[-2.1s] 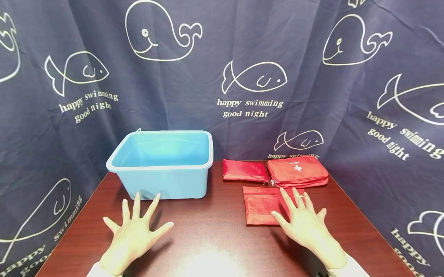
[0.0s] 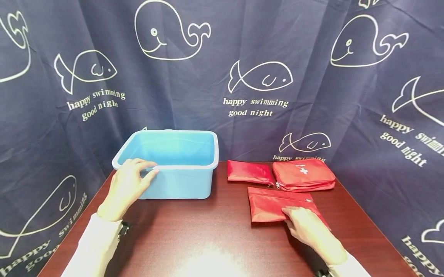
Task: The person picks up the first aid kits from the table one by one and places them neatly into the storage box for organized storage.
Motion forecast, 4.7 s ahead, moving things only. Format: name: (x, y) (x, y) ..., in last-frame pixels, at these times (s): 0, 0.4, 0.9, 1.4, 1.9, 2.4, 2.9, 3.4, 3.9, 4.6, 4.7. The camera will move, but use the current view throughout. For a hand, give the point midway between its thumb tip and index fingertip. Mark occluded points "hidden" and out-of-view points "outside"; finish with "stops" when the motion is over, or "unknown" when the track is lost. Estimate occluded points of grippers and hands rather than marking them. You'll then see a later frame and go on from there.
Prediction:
flat red first aid pouch: (283, 206) (282, 203) (274, 196) (265, 180) (257, 168) (254, 162) (247, 156) (237, 151) (225, 143) (208, 132) (207, 129)
right hand: (289, 219) (290, 217) (286, 201) (280, 186) (274, 175) (271, 169) (265, 163) (255, 159) (243, 150) (226, 137) (225, 135)

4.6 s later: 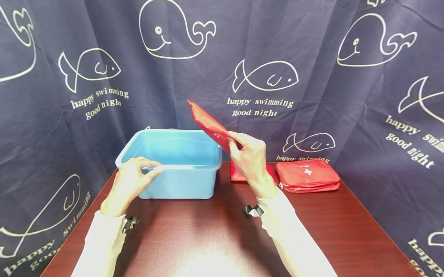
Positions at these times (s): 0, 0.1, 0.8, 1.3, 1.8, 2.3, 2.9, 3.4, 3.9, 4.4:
flat red first aid pouch: (215, 130) (214, 128) (197, 116) (187, 115) (184, 118) (182, 119) (182, 126) (177, 164) stops
right hand: (233, 135) (232, 133) (214, 122) (203, 121) (199, 124) (197, 123) (196, 130) (193, 132) (214, 134) (240, 144)

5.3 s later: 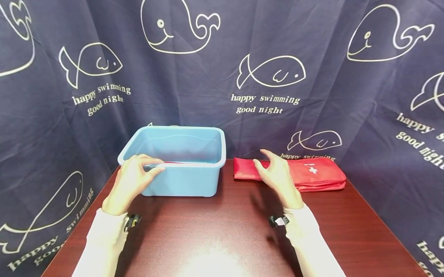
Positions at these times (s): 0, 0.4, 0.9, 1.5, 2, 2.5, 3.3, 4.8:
small crimson zip pouch: (251, 169) (251, 169) (251, 169) (251, 169) (251, 169) (257, 166) (256, 165) (257, 154)
right hand: (262, 155) (262, 158) (261, 166) (256, 172) (257, 174) (257, 173) (257, 170) (261, 155)

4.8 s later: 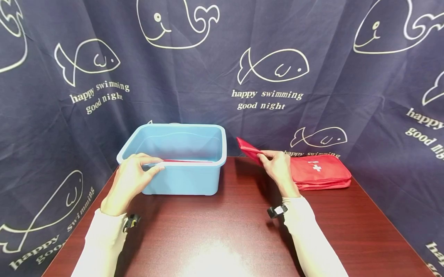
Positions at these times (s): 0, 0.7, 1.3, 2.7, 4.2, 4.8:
small crimson zip pouch: (255, 154) (256, 149) (257, 144) (256, 141) (246, 131) (228, 118)
right hand: (263, 153) (265, 149) (267, 146) (269, 141) (260, 131) (243, 117)

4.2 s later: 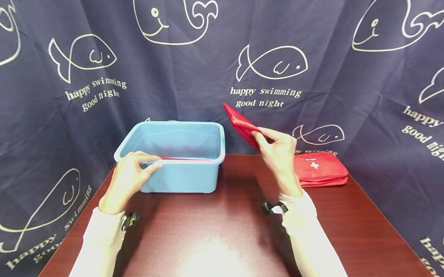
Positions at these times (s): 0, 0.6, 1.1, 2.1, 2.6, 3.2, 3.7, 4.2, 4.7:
small crimson zip pouch: (245, 129) (227, 116) (208, 104) (194, 112) (194, 117) (196, 121) (197, 123) (197, 125) (191, 158)
right hand: (259, 128) (242, 115) (221, 105) (204, 110) (203, 114) (204, 117) (205, 118) (204, 121) (201, 123)

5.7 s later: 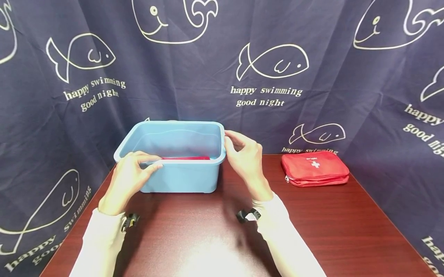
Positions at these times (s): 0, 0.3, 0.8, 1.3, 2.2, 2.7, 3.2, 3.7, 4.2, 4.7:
right hand: (229, 134) (238, 140) (256, 142) (274, 150) (306, 161) (304, 171) (304, 179) stops

